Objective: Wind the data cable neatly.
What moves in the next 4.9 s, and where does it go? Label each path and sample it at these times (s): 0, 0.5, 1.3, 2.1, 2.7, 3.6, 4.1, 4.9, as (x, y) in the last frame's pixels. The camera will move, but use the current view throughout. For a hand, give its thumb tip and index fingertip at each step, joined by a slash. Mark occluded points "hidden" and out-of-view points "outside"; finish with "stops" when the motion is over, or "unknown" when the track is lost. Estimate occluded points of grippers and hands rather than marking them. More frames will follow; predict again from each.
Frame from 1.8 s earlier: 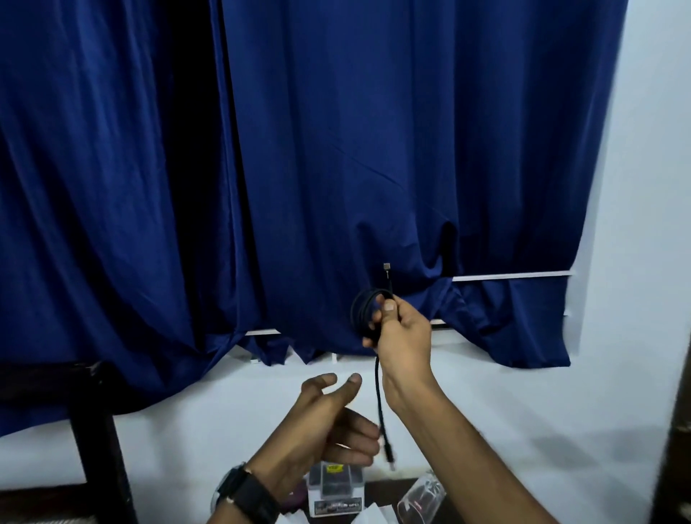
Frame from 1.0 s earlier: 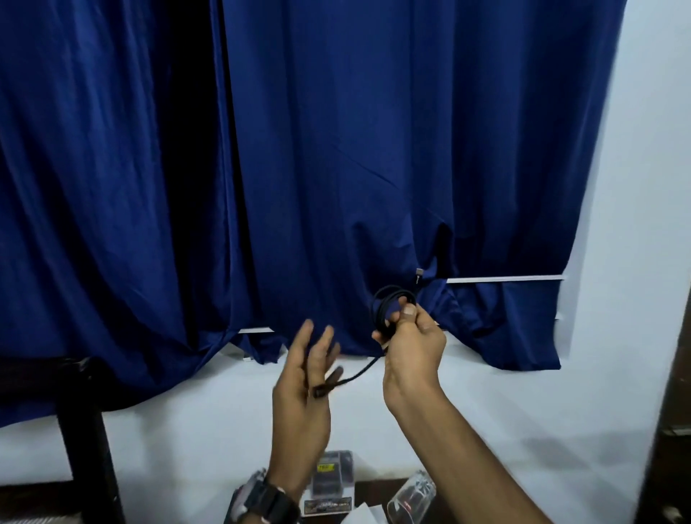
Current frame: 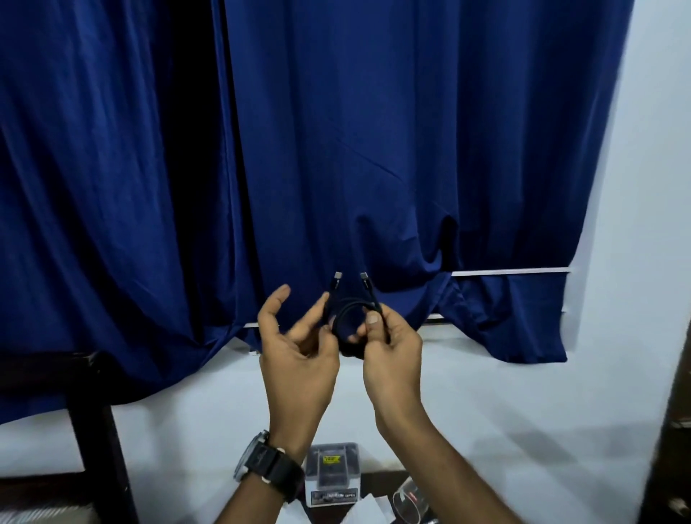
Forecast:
black data cable: (351, 325) (350, 342) (327, 339) (351, 366) (348, 359) (339, 369) (336, 367) (377, 366)
left hand: (330, 327)/(296, 287) (331, 322)/(315, 282) (308, 301)/(302, 306) (331, 315)/(328, 298) (331, 313)/(327, 298) (303, 307)/(293, 306) (325, 317)/(328, 320) (342, 312)/(366, 316)
right hand: (372, 313)/(357, 320) (365, 327)/(347, 335) (377, 321)/(368, 320) (346, 348)/(348, 333) (378, 321)/(374, 323) (342, 345)/(320, 343) (350, 327)/(339, 330) (402, 316)/(376, 322)

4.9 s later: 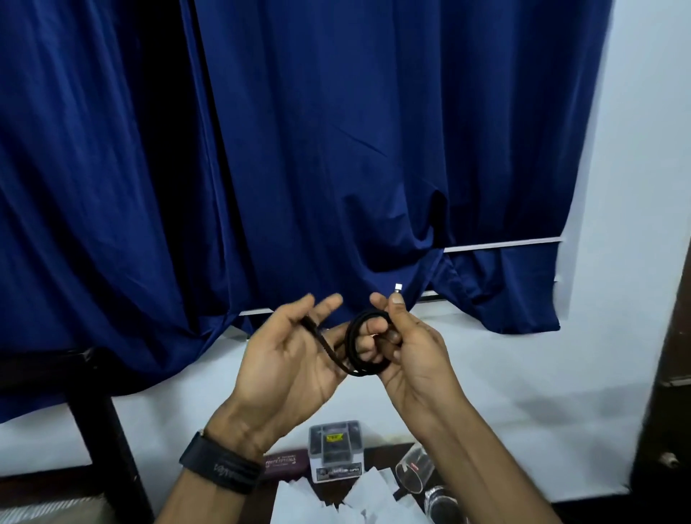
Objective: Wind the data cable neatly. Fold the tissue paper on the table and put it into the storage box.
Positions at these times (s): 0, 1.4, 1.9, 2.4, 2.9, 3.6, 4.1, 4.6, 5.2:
black data cable: (367, 342) (369, 360) (362, 352) (389, 349) (370, 346) (349, 362) (345, 387) (374, 408) (395, 421)
left hand: (328, 290)/(354, 294) (367, 356)/(341, 261) (363, 335)/(307, 254) (375, 353)/(337, 272) (351, 339)/(328, 308) (326, 339)/(324, 315) (346, 346)/(344, 315) (344, 369)/(342, 363) outside/(388, 499)
right hand: (391, 292)/(365, 299) (387, 316)/(364, 319) (383, 312)/(361, 304) (391, 306)/(377, 307) (390, 307)/(367, 304) (371, 343)/(359, 345) (357, 385)/(349, 377) (389, 409)/(390, 401) (400, 421)/(401, 414)

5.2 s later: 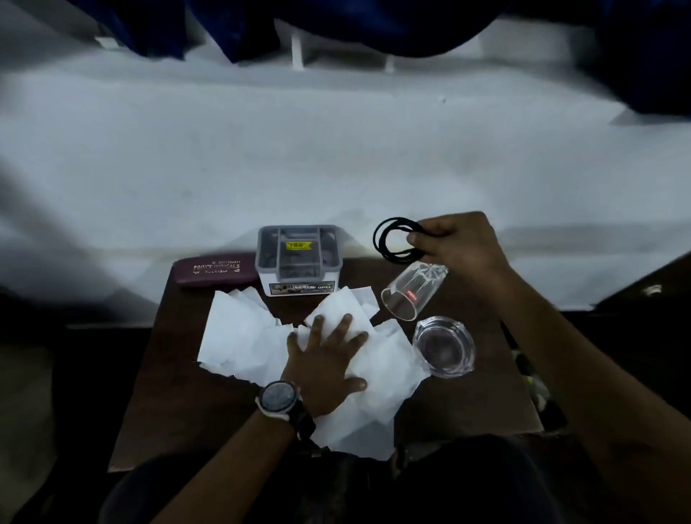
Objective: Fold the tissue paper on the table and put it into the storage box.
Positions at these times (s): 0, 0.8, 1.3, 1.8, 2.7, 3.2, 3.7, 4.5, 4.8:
black data cable: (401, 240) (360, 268) (362, 278) stops
bunch of white tissues: (340, 310) (340, 310) (340, 310) (340, 310) (352, 286) (342, 291) (301, 276) (338, 282) (349, 283)
left hand: (367, 380)/(367, 327) (336, 370)/(334, 324) (288, 336)/(287, 303) (283, 362)/(281, 329) (332, 314)/(327, 308) (327, 300)/(322, 285) (290, 299)/(289, 286) (327, 292)/(331, 284) (319, 301)/(326, 277)
right hand: (410, 240)/(414, 230) (364, 269)/(369, 260) (365, 283)/(367, 273) (349, 365)/(349, 311) (353, 312)/(344, 298) (353, 301)/(340, 292) (382, 287)/(380, 260) (335, 308)/(356, 250) (394, 271)/(395, 238)

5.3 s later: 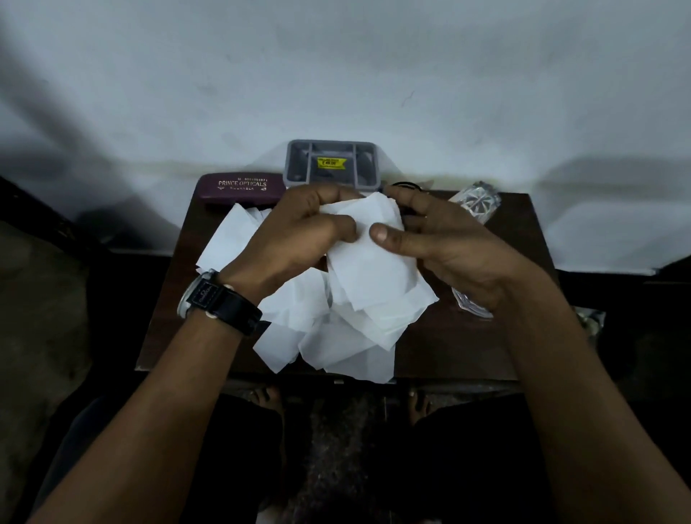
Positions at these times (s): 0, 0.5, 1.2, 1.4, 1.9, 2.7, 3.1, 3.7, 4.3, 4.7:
bunch of white tissues: (370, 248) (375, 220) (326, 208) (309, 209) (299, 204) (338, 236) (333, 230) (300, 207) (295, 222) (299, 223)
white tissue: (346, 267) (346, 267) (346, 267) (346, 267) (341, 264) (332, 186) (304, 198) hidden hidden hidden
left hand: (349, 232)/(372, 209) (357, 183)/(360, 187) (318, 198)/(320, 189) (303, 221)/(292, 219) (290, 210)/(285, 204) (334, 216)/(345, 220) (340, 210)/(356, 203) (281, 178)/(286, 193) (291, 198)/(276, 196) (294, 198)/(279, 192)
right hand: (374, 237)/(373, 201) (387, 208)/(388, 193) (386, 259)/(406, 232) (376, 300)/(381, 249) (359, 279)/(355, 245) (390, 177)/(392, 166) (356, 219)/(335, 195) (385, 225)/(389, 216) (347, 305)/(366, 279) (380, 281)/(375, 267)

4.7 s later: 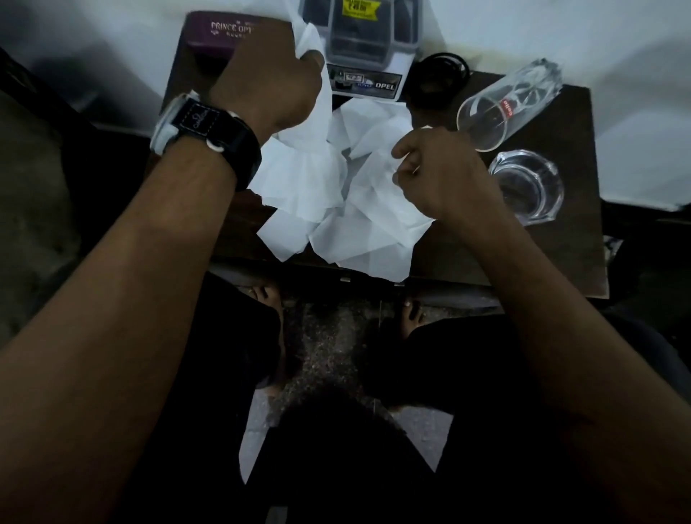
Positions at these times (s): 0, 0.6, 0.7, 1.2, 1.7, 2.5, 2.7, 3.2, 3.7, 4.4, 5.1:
bunch of white tissues: (313, 92) (319, 89) (319, 87) (329, 74) (349, 101) (371, 84) (386, 76) (365, 67) (374, 70) (388, 60) (404, 69)
white tissue: (389, 194) (389, 194) (382, 191) (408, 169) (411, 123) (423, 23) (429, 25) outside outside outside hidden
left hand: (313, 42)/(293, 38) (315, 41)/(300, 53) (316, 41)/(301, 56) (331, 48)/(309, 67) (358, 59)/(339, 79) (395, 7)/(400, 52) (427, 4)/(410, 54) (362, 25)/(365, 38) (370, 28)/(367, 35) (385, 14)/(375, 69) (383, 6)/(383, 73)
right hand: (404, 173)/(399, 157) (374, 197)/(388, 177) (380, 193)/(389, 184) (414, 149)/(416, 146) (421, 117)/(422, 115) (439, 49)/(431, 45) (439, 50)/(435, 40) (484, 35)/(486, 26) (499, 13)/(493, 13) (412, 61)/(404, 65) (438, 36)/(437, 17)

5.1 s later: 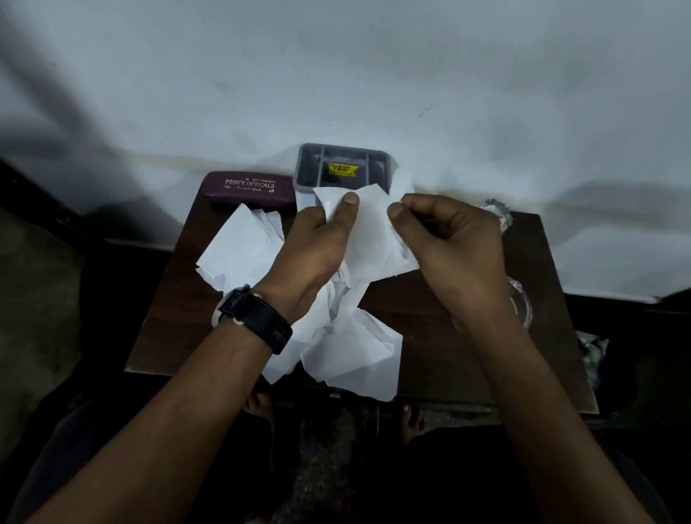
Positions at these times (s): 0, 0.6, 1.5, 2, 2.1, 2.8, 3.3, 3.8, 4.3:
bunch of white tissues: (373, 231) (378, 223) (394, 238) (392, 230) (391, 233) (403, 164) (380, 154) (378, 175) (378, 175)
white tissue: (358, 260) (358, 260) (358, 260) (358, 260) (358, 260) (358, 260) (358, 260) (358, 260) (353, 241)
left hand: (355, 187)/(359, 225) (365, 206)/(371, 204) (338, 244)/(374, 223) (343, 223)/(362, 189) (342, 191)/(357, 194) (321, 220)/(314, 201) (328, 221)/(315, 209) (287, 208)/(284, 194) (375, 283)/(372, 204)
right hand: (397, 209)/(394, 198) (443, 192)/(449, 185) (423, 245)/(423, 223) (413, 230)/(423, 206) (412, 231)/(424, 203) (417, 163)/(446, 122) (390, 157)/(403, 111) (364, 270)/(377, 233) (368, 234)/(360, 229)

